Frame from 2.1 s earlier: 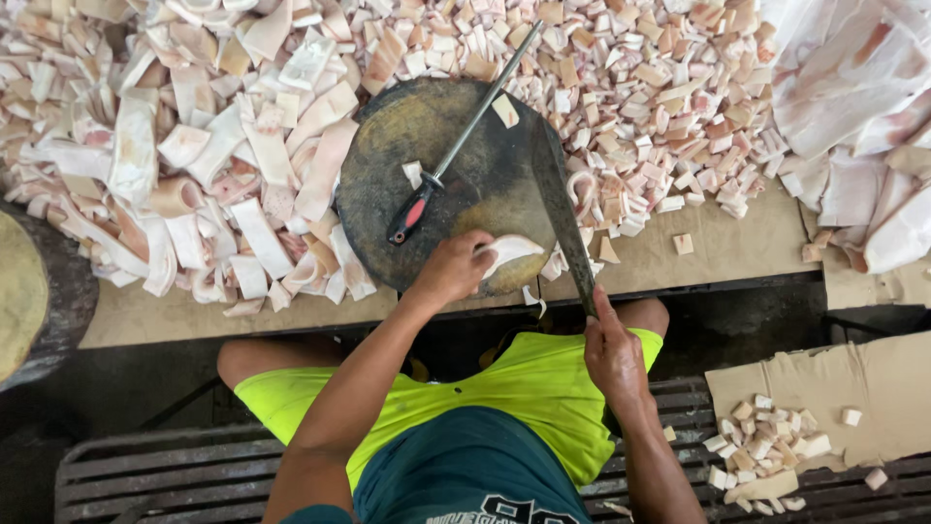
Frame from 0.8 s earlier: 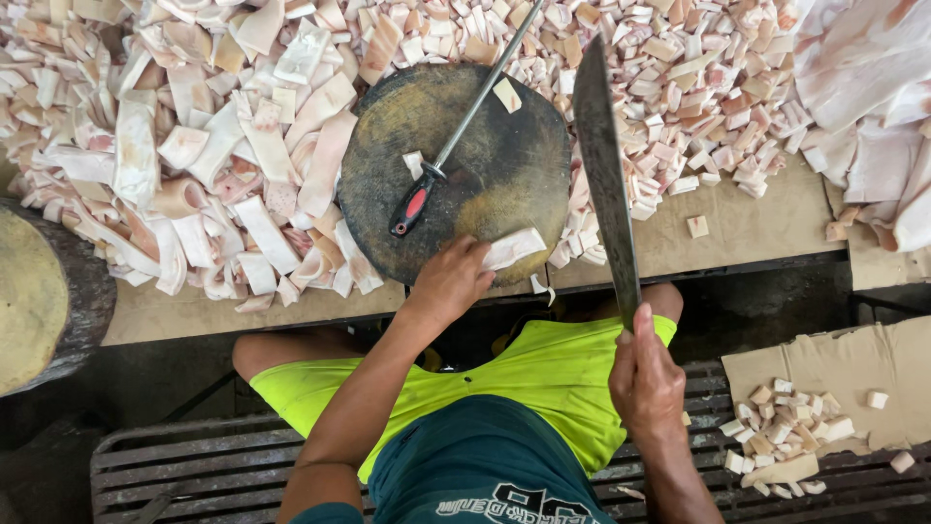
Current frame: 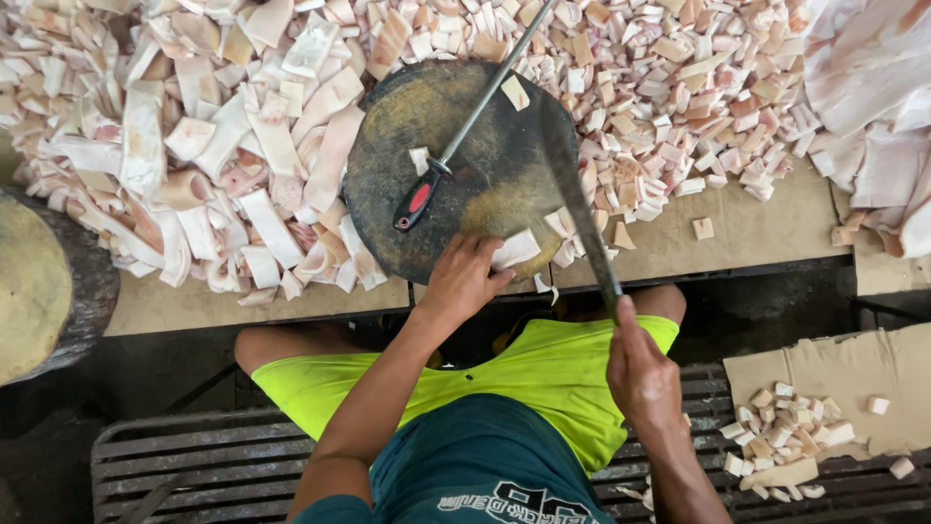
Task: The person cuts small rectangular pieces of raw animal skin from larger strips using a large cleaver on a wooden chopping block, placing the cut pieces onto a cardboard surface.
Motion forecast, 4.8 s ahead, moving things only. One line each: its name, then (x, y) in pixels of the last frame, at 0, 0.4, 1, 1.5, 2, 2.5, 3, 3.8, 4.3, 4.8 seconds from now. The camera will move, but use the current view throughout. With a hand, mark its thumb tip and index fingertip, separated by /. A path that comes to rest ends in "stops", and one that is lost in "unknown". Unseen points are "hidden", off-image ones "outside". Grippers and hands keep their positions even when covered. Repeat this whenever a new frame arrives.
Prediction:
large cleaver: (577, 204) (542, 229) (552, 249) (714, 169) (700, 204) (705, 217) (540, 252) (625, 159) (589, 191) (546, 212)
pale narrow skin strip: hidden hidden hidden hidden hidden hidden (465, 69) (543, 226) (541, 231) (526, 239)
left hand: (507, 275)/(496, 244) (501, 272)/(491, 259) (491, 272)/(480, 258) (560, 212)/(568, 194) (602, 178)/(600, 172) (633, 152)/(627, 151) (481, 66)/(472, 40) (505, 266)/(514, 238) (514, 260)/(512, 228) (498, 228)/(495, 221)
right hand: (616, 335)/(623, 300) (598, 349)/(597, 308) (605, 370)/(612, 331) (705, 291)/(739, 264) (678, 323)/(713, 298) (677, 335)/(708, 307) (623, 356)/(624, 315) (641, 313)/(661, 284) (622, 321)/(633, 284) (608, 331)/(607, 290)

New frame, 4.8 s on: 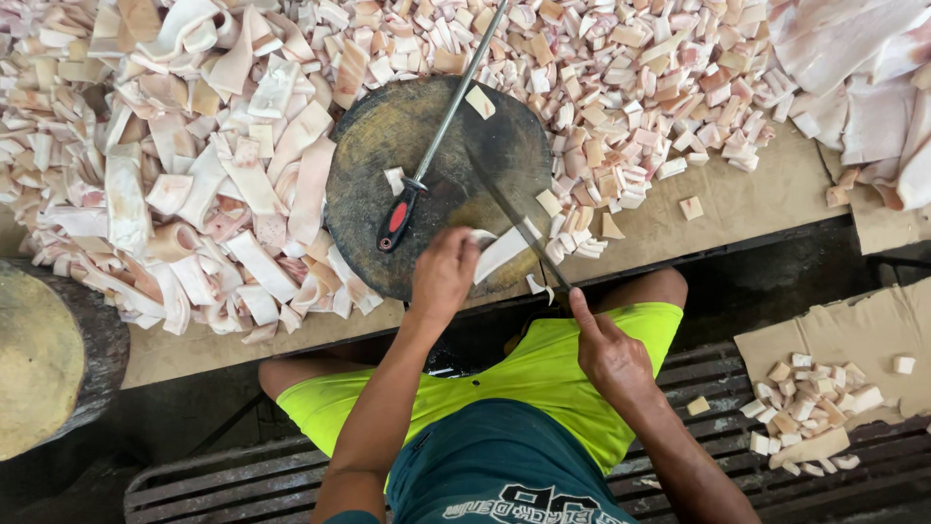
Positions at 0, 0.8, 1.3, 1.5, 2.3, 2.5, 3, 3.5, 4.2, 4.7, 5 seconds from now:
large cleaver: (518, 221) (537, 204) (509, 253) (514, 240) (528, 244) (550, 231) (551, 204) (565, 185) (521, 214) (523, 225) (517, 229)
pale narrow skin strip: (502, 250) (497, 254) (492, 261) (488, 264) hidden hidden hidden hidden hidden hidden hidden
long pink skin strip: (310, 189) (310, 189) (310, 189) (310, 189) (310, 196) (316, 200) (472, 241) (506, 237) (507, 241) (493, 253) (495, 251)
left hand: (473, 243)/(470, 236) (484, 280)/(474, 263) (485, 279)/(473, 264) (480, 279)/(466, 259) (321, 226)/(294, 209) (324, 217)/(317, 204) (455, 287)/(467, 272) (490, 289)/(489, 262) (495, 275)/(487, 247) (474, 288)/(466, 270) (476, 288)/(467, 271)
right hand: (592, 332)/(585, 292) (592, 339)/(594, 304) (583, 359)/(576, 315) (588, 366)/(579, 318) (596, 344)/(592, 301) (596, 339)/(599, 298) (604, 326)/(608, 287) (612, 325)/(621, 292) (600, 332)/(591, 291) (596, 329)/(589, 289) (584, 342)/(580, 302)

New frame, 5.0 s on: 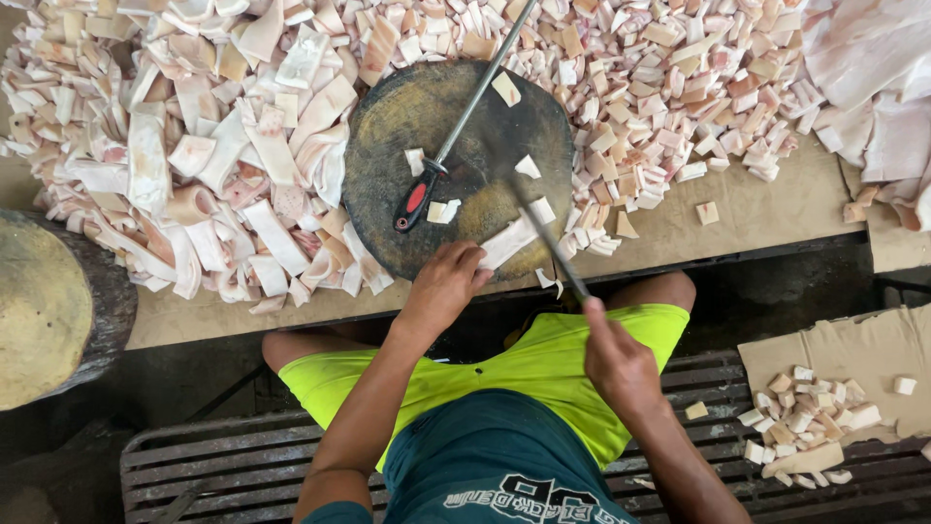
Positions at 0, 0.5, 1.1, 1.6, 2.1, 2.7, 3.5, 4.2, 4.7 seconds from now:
large cleaver: (534, 218) (512, 230) (526, 235) (590, 200) (554, 210) (565, 205) (541, 242) (494, 252) (502, 270)
long pink skin strip: (509, 239) (504, 248) (494, 251) hidden hidden hidden hidden hidden hidden
flat white skin strip: hidden hidden hidden hidden (312, 243) (514, 227) (505, 237) stops
tan skin strip: hidden hidden hidden hidden (303, 240) (497, 233) (466, 228) (444, 257) (437, 279)
left hand: (487, 276)/(480, 257) (498, 274)/(490, 267) (492, 275)/(485, 268) (326, 253)/(310, 246) (312, 246)/(308, 244) (486, 252)/(496, 227) (468, 230)/(465, 221) (437, 257)/(423, 247) (421, 283)/(419, 279)
right hand: (593, 337)/(593, 297) (589, 344)/(585, 301) (592, 355)/(589, 311) (632, 304)/(636, 270) (590, 319)/(600, 280) (592, 323)/(604, 284) (585, 352)/(589, 309) (584, 349)/(572, 310) (620, 343)/(589, 301)

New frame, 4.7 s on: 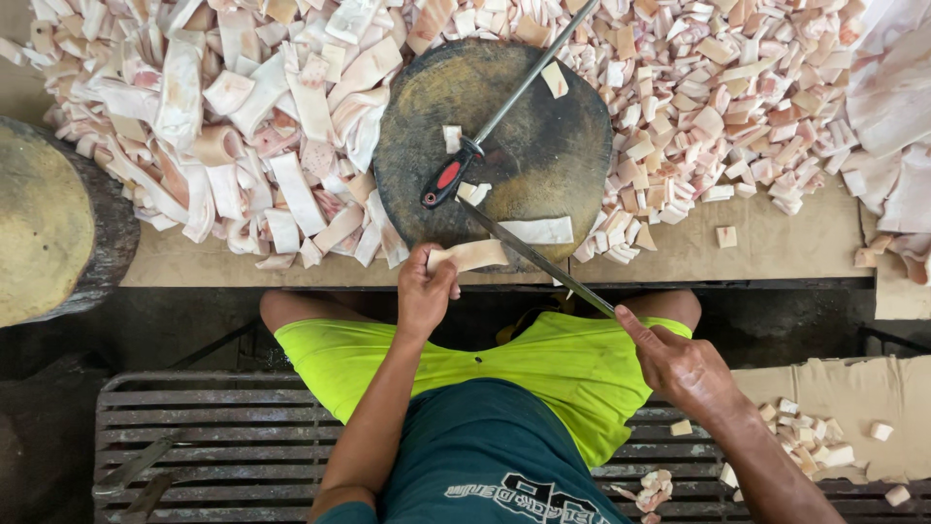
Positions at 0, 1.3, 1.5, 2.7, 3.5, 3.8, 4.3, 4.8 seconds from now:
large cleaver: (535, 258) (627, 191) (623, 185) (618, 195) (614, 209) (632, 211) (598, 199) (567, 210)
flat white skin strip: (537, 231) (557, 228) (562, 229) (560, 233) hidden hidden hidden hidden
tan skin strip: (468, 256) (427, 241) (427, 241) (427, 241) (435, 238) (537, 215) (557, 228) (543, 240)
left hand: (451, 258)/(449, 254) (521, 243)/(520, 226) (527, 249)/(526, 232) (553, 247)/(541, 235) (440, 262)/(432, 231) (531, 239)/(533, 221) (532, 253)/(540, 218) (516, 262)/(516, 242)
right hand: (643, 347)/(621, 301) (631, 335)/(654, 302) (632, 327)/(649, 294) (643, 340)/(664, 305) (649, 339)/(659, 296) (639, 329)/(658, 291) (626, 332)/(641, 293) (610, 347)/(619, 301)

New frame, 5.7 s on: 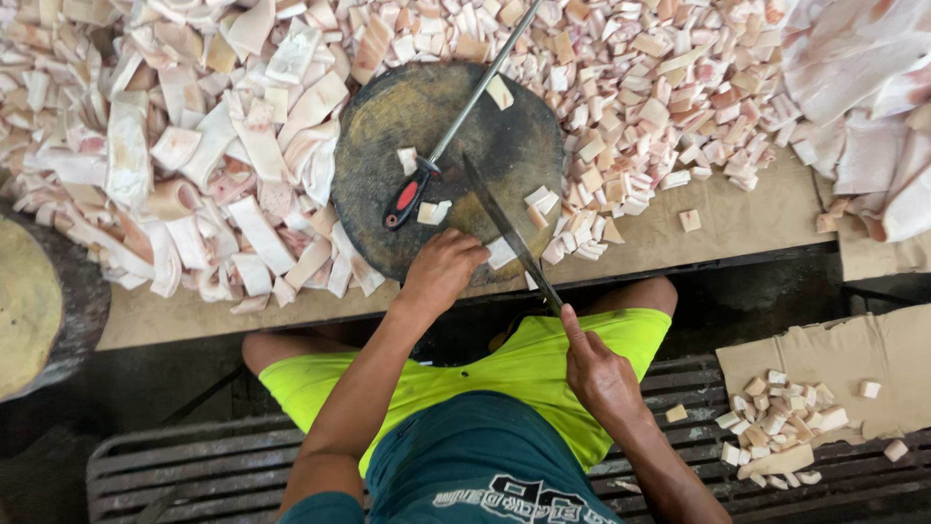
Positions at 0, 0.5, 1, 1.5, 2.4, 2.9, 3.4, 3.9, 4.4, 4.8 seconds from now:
large cleaver: (509, 233) (519, 243) (588, 196) (584, 212) (566, 214) (539, 223) (557, 204) (563, 200) (561, 201) (539, 235)
pinkish-white skin strip: (358, 261) (358, 261) (358, 261) (349, 249) (525, 252) (512, 258) (516, 250) (514, 252) (506, 253) (500, 252)
left hand: (467, 268)/(484, 257) (465, 272)/(481, 261) (317, 261)/(288, 252) (378, 278)/(359, 261) (500, 258)/(501, 242) (489, 281)/(484, 253) (502, 270)/(495, 250) (508, 267)/(499, 250) (509, 272)/(492, 250) (485, 269)/(475, 247)
right hand: (577, 356)/(573, 310) (583, 365)/(580, 321) (632, 307)/(632, 273) (609, 326)/(620, 287) (598, 329)/(611, 291) (597, 342)/(600, 300) (602, 336)/(605, 299) (602, 341)/(613, 306) (596, 350)/(613, 316) (592, 363)/(597, 322)

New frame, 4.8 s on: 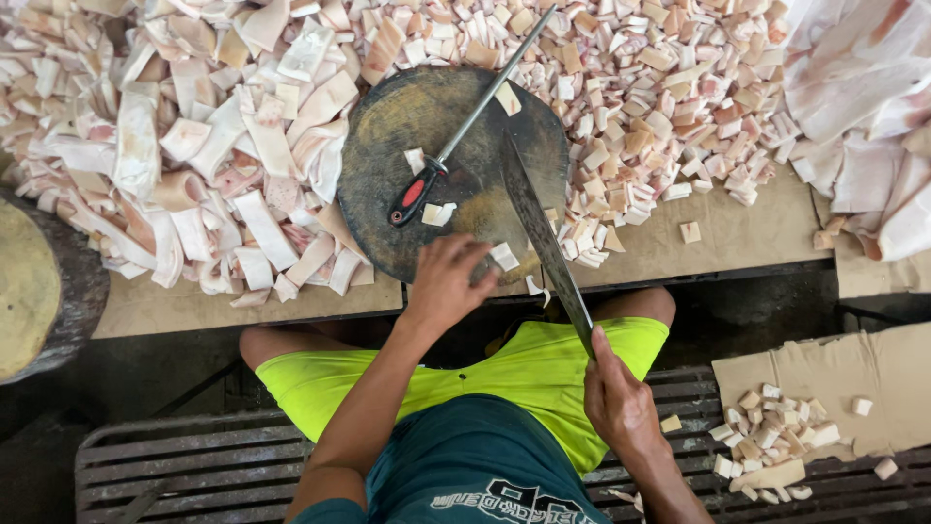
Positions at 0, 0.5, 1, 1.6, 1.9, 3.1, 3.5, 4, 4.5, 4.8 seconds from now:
large cleaver: (543, 240) (618, 196) (591, 210) (600, 191) (539, 221) (532, 231) (548, 249) (507, 293) (622, 209) (594, 215)
pale pink skin strip: (343, 272) (349, 269) (341, 255) (521, 240) (516, 244) (521, 250) (519, 251) (513, 258) hidden hidden
short pink skin strip: (310, 259) (310, 259) (310, 259) (310, 259) (310, 259) (310, 259) (310, 259) (306, 261) (302, 262) (414, 219)
left hand: (487, 273)/(479, 250) (361, 286)/(338, 266) (328, 279)/(323, 253) (475, 271)/(498, 244) (481, 273)/(483, 241) (508, 265)/(503, 248) (517, 270)/(500, 252) (352, 256)/(334, 237) (316, 275)/(300, 273) (413, 246)/(407, 221)
right hand: (591, 368)/(597, 328) (637, 314)/(650, 279) (606, 325)/(617, 285) (617, 328)/(633, 293) (594, 345)/(595, 303) (589, 347)/(592, 306) (586, 355)/(596, 315) (591, 381)/(585, 339) (638, 319)/(658, 284) (607, 334)/(623, 296)

